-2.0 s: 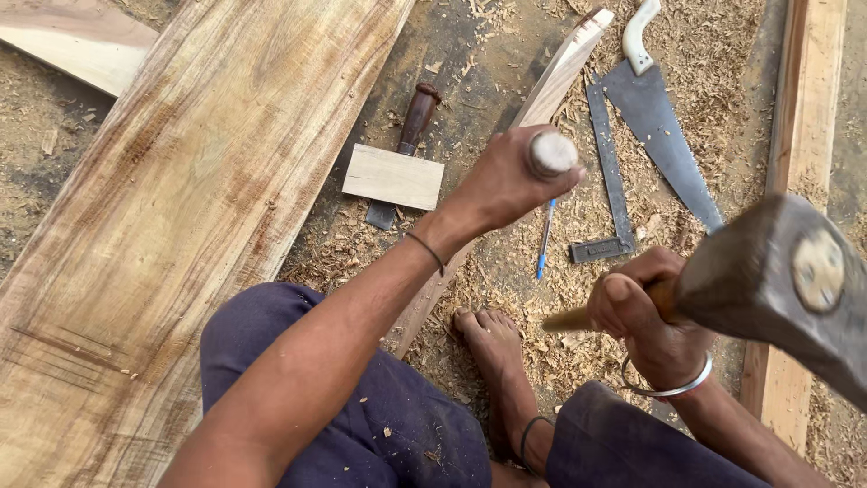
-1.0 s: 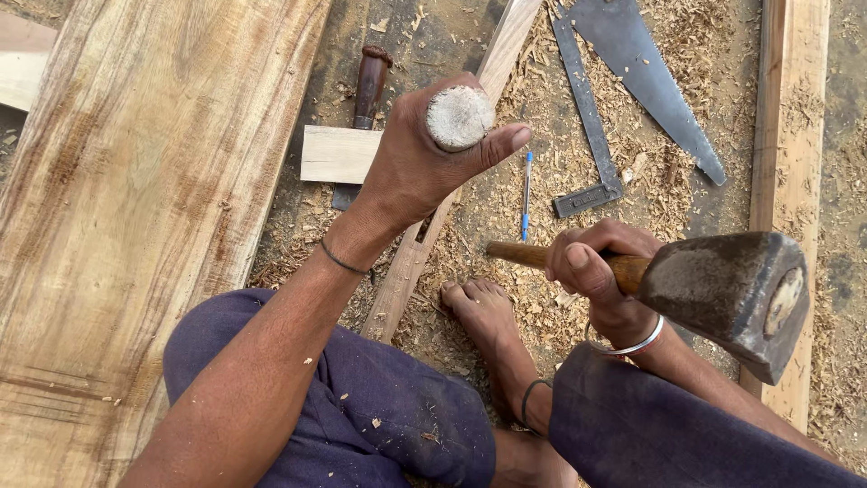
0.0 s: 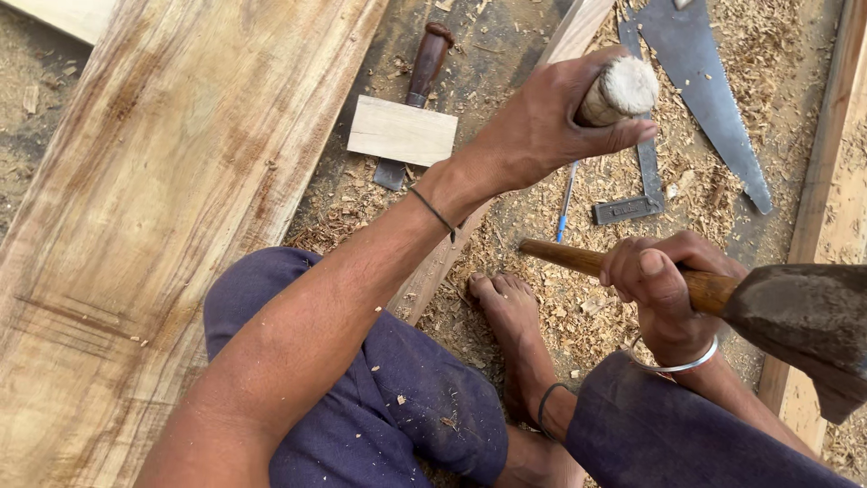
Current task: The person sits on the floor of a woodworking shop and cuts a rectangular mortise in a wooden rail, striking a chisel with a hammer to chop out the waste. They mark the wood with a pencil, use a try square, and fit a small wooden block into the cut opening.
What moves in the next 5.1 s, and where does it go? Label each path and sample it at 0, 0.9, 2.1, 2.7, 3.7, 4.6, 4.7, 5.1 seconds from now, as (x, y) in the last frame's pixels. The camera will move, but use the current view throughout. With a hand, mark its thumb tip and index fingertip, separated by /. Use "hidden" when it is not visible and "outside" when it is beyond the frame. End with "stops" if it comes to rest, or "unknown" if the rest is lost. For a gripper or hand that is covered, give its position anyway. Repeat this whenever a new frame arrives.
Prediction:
chisel with round wooden handle: (618, 92) (631, 114) (573, 156) (560, 166) (547, 176) (544, 174) (526, 187) (577, 92)
iron-headed hammer with wooden handle: (745, 304) (745, 293) (784, 321) (810, 307) (692, 183) (797, 210) (650, 207) (759, 294)
left hand: (651, 142)/(638, 83) (650, 155)/(654, 83) (590, 195)/(608, 119) (579, 202)/(591, 145) (572, 209)/(576, 174) (568, 203)/(560, 172) (559, 213)/(562, 183) (619, 110)/(603, 96)
right hand: (655, 252)/(651, 286) (655, 248)/(654, 281) (833, 243)/(786, 237) outside/(811, 231) (663, 236)/(672, 275) (674, 231)/(667, 265) (618, 247)/(613, 237) (648, 258)/(647, 280)

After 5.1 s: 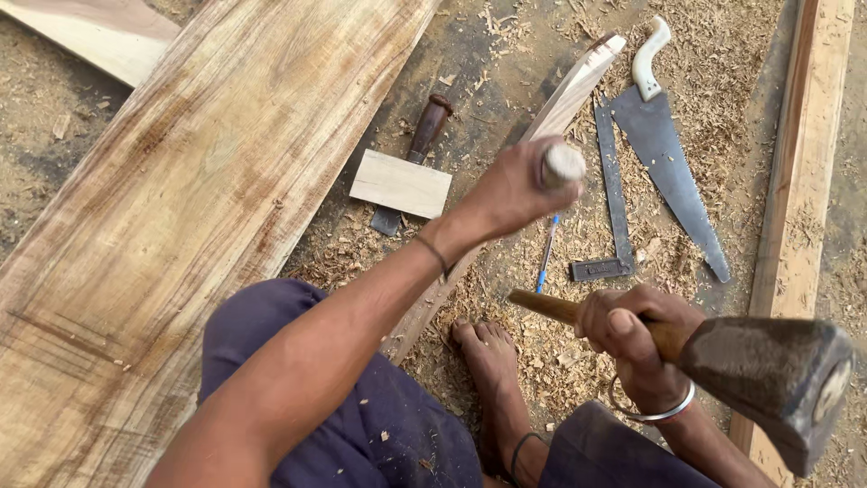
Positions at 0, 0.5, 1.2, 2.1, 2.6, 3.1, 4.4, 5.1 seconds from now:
chisel with round wooden handle: (558, 167) (483, 180) (487, 186) (512, 204) (509, 211) (492, 199) (468, 238) (498, 227)
iron-headed hammer with wooden handle: (711, 355) (704, 359) (699, 358) (742, 262) (692, 202) (695, 244) (601, 248) (696, 274)
left hand: (594, 185)/(580, 172) (524, 211)/(511, 200) (525, 215)/(513, 201) (540, 230)/(533, 209) (535, 229)/(531, 216) (522, 225)/(521, 207) (511, 258)/(517, 223) (528, 252)/(531, 223)
right hand: (617, 316)/(617, 337) (618, 308)/(609, 335) (618, 308)/(605, 332) (662, 295)/(651, 283) (648, 259)/(643, 281) (658, 298)/(630, 302) (558, 289)/(565, 263) (620, 319)/(602, 293)

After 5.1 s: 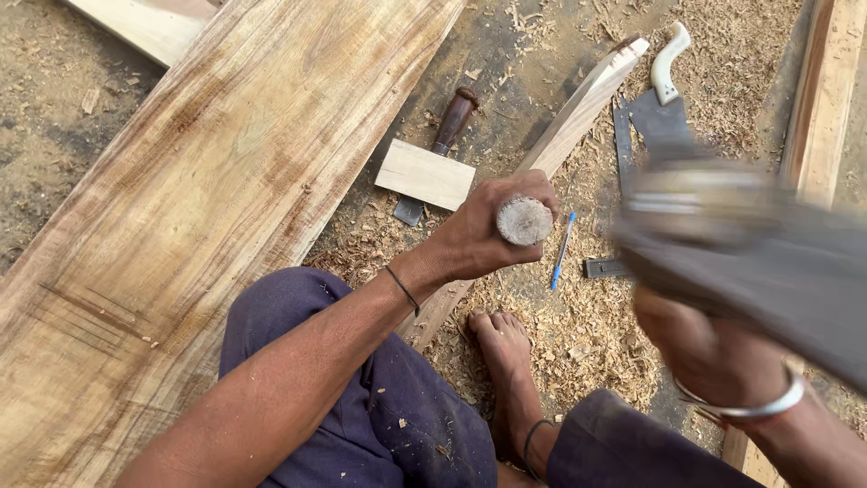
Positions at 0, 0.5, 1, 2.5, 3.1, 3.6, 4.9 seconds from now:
chisel with round wooden handle: (523, 221) (509, 233) (581, 181) (522, 279) (571, 145) (557, 174) (528, 173)
iron-headed hammer with wooden handle: (732, 271) (608, 241) (747, 328) (685, 420) (728, 340) (726, 339) (718, 362)
left hand: (551, 246)/(557, 218) (552, 252)/(556, 207) (613, 202)/(603, 182) (547, 301)/(548, 278) (607, 166)/(589, 140) (596, 202)/(576, 192) (585, 218)/(546, 197)
right hand: (655, 312)/(635, 287) (595, 283)/(593, 274) (666, 286)/(652, 311) (582, 397)/(604, 364) (626, 307)/(628, 332) (651, 299)/(647, 326) (629, 311)/(627, 337)

